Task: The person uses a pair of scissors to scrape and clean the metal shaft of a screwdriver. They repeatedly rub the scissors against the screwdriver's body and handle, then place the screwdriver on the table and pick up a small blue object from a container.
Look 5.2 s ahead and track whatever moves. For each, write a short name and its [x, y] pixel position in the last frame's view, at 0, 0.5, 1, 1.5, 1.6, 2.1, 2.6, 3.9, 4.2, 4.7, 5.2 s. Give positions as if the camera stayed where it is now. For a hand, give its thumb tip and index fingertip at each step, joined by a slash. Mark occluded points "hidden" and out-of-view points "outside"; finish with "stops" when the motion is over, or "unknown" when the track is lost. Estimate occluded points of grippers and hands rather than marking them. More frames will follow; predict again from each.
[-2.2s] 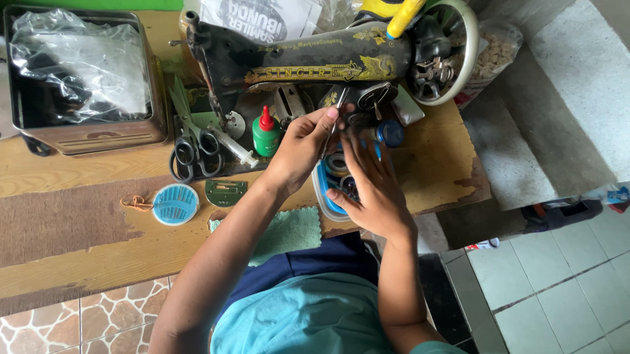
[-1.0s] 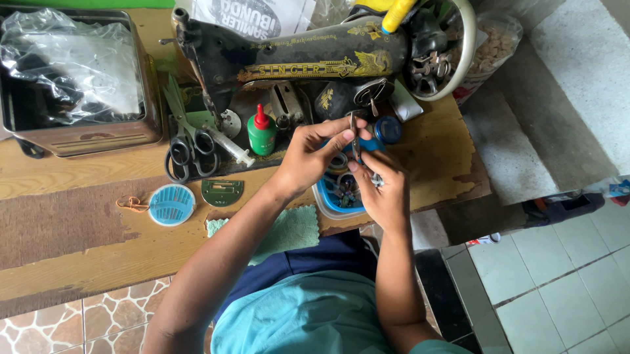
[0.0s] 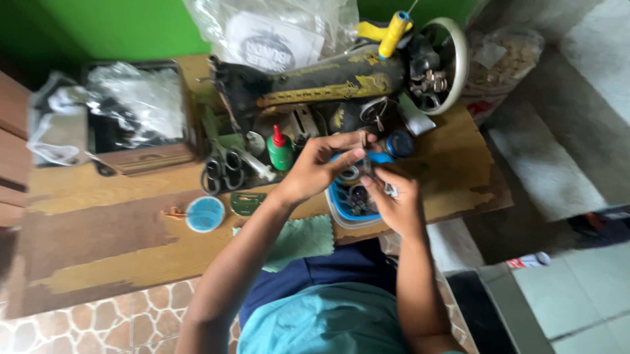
small metal thread snips: [366, 157] [312, 199] [266, 209] [257, 206] [258, 206] [261, 209] [262, 207] [248, 206] [231, 206] [222, 199] [231, 203]
left hand: [361, 153]/[372, 138] [303, 195]/[309, 175] [257, 211]/[261, 195] [249, 209]/[250, 189] [249, 209]/[250, 190] [245, 207]/[249, 190] [241, 201]/[251, 186] [238, 208]/[247, 192] [223, 206]/[239, 192] [214, 200]/[235, 193] [222, 197]/[240, 196]
right hand: [362, 177]/[362, 172] [316, 224]/[319, 218] [272, 225]/[268, 219] [273, 223]/[266, 214] [272, 223]/[265, 214] [270, 225]/[265, 215] [273, 224]/[267, 214] [271, 226]/[265, 212] [272, 225]/[266, 212] [268, 228]/[263, 221] [265, 227]/[261, 221]

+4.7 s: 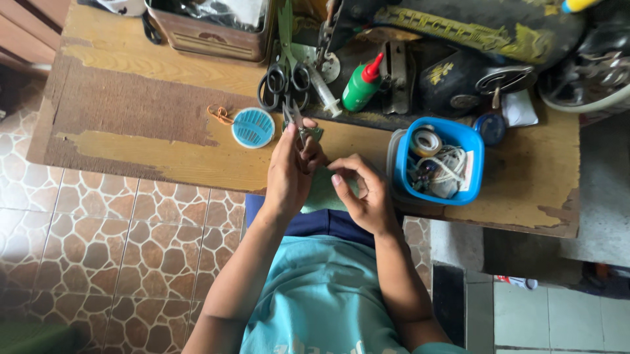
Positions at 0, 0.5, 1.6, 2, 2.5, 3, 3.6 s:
small metal thread snips: [296, 128] [305, 137] [326, 145] [327, 146] [327, 144] [307, 143] [303, 144]
left hand: [288, 126]/[312, 126] [298, 126]/[317, 133] [325, 147]/[341, 140] [326, 149]/[340, 144] [325, 147]/[340, 136] [296, 130]/[318, 125] [285, 130]/[306, 123]
right hand: [334, 178]/[331, 168] [331, 176]/[328, 168] [325, 178]/[326, 171] [323, 178]/[329, 171] [324, 179]/[329, 171] [332, 174]/[349, 141] [329, 182]/[359, 128]

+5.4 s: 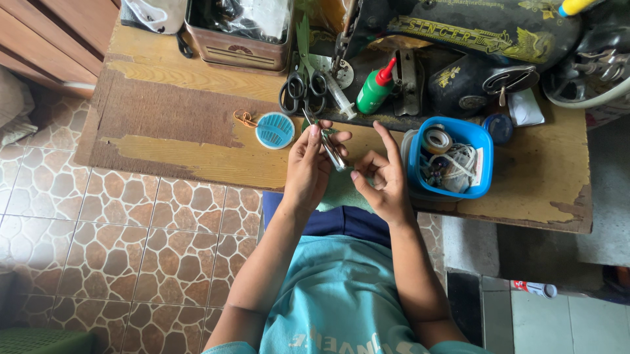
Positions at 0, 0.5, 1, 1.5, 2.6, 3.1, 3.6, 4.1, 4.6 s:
small metal thread snips: [326, 144] [332, 141] [331, 144] [330, 141] [331, 140] [332, 141] [339, 140] [347, 145] [348, 149]
left hand: [312, 128]/[330, 125] [325, 131]/[342, 126] [325, 134]/[342, 127] [325, 132]/[343, 125] [326, 131]/[343, 122] [329, 132]/[343, 123] [342, 138]/[348, 129] [347, 142]/[355, 139] [347, 144]/[354, 143]
right hand: [353, 175]/[377, 125] [353, 173]/[379, 124] [354, 172]/[379, 125] [354, 174]/[368, 136] [352, 173]/[357, 153] [355, 174]/[376, 123] [350, 168]/[367, 133] [348, 169]/[351, 158] [350, 171]/[351, 161]

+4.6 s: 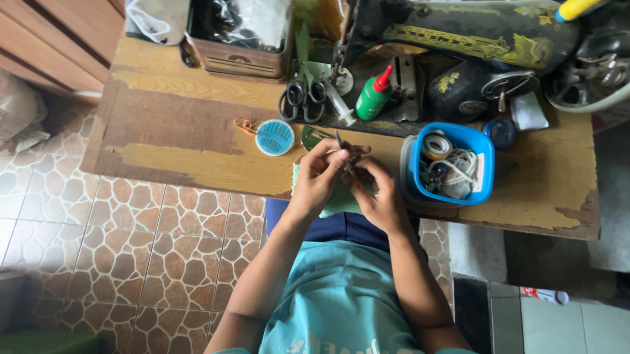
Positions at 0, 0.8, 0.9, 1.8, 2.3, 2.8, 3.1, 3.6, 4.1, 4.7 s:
small metal thread snips: [345, 157] [349, 157] [349, 155] [349, 158] [335, 148] [339, 150] [346, 157] stops
left hand: [344, 153]/[351, 151] [344, 150]/[352, 135] [341, 150]/[349, 134] [342, 151]/[349, 143] [320, 139]/[331, 126] [328, 144]/[336, 130] [340, 150]/[347, 143] [342, 154]/[349, 143] [335, 146]/[347, 136] [340, 151]/[342, 152]
right hand: [348, 179]/[349, 168] [351, 176]/[352, 171] [354, 173]/[353, 169] [351, 177]/[355, 171] [354, 178]/[364, 157] [360, 174]/[372, 163] [349, 174]/[350, 164] [349, 179]/[352, 169] [348, 181]/[354, 164] [348, 185]/[352, 174]

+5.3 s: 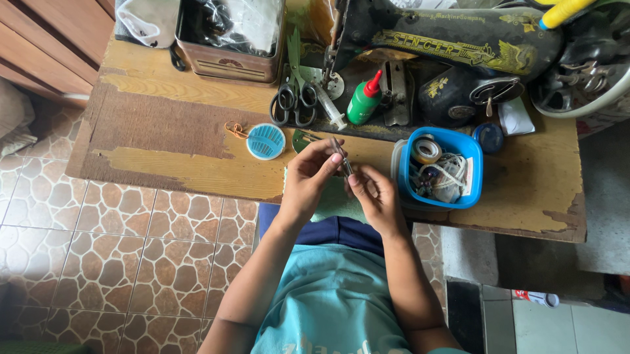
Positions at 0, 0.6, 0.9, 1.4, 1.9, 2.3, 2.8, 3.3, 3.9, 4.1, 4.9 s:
small metal thread snips: [343, 160] [347, 165] [354, 164] [348, 164] [348, 165] [344, 161] [327, 159] [329, 160] [344, 159] [342, 160] [342, 170]
left hand: [337, 158]/[340, 146] [344, 168]/[351, 157] [347, 175]/[355, 157] [345, 172]/[351, 159] [343, 170]/[349, 158] [338, 166]/[344, 151] [321, 153]/[323, 139] [328, 156]/[322, 150] [342, 171]/[344, 152] [345, 175]/[348, 158] [345, 175]/[336, 166]
right hand: [351, 179]/[344, 170] [355, 176]/[350, 173] [365, 174]/[354, 176] [357, 178]/[347, 179] [355, 178]/[348, 181] [355, 178]/[343, 174] [342, 189]/[337, 185] [333, 198]/[339, 190] [355, 181]/[350, 177] [357, 182]/[350, 182] [345, 186]/[344, 181]

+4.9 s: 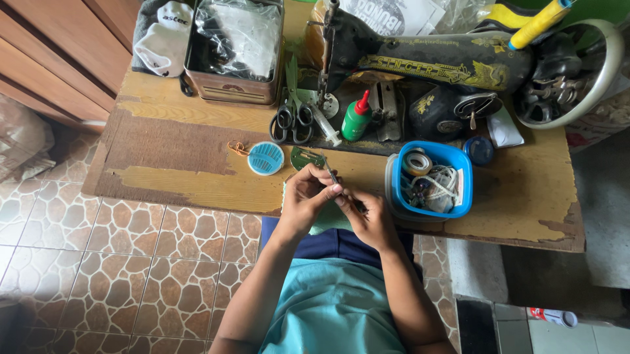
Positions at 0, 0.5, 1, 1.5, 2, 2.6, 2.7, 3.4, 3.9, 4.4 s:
small metal thread snips: [336, 183] [333, 175] [327, 175] [327, 179] [326, 179] [323, 181] [323, 182] [324, 184] [329, 181] [334, 178]
left hand: [339, 188]/[330, 179] [337, 186]/[332, 174] [323, 174]/[326, 166] [323, 175]/[319, 173] [315, 170]/[321, 162] [310, 170]/[308, 171] [310, 169]/[308, 171] [310, 169]/[309, 171] [321, 173]/[326, 159] [329, 179]/[324, 174]
right hand: [339, 198]/[338, 194] [337, 197]/[339, 201] [332, 203]/[336, 203] [331, 205]/[333, 202] [333, 205]/[338, 207] [331, 206]/[338, 208] [331, 206]/[338, 207] [330, 207]/[339, 209] [336, 201]/[337, 204] [345, 195]/[338, 198]

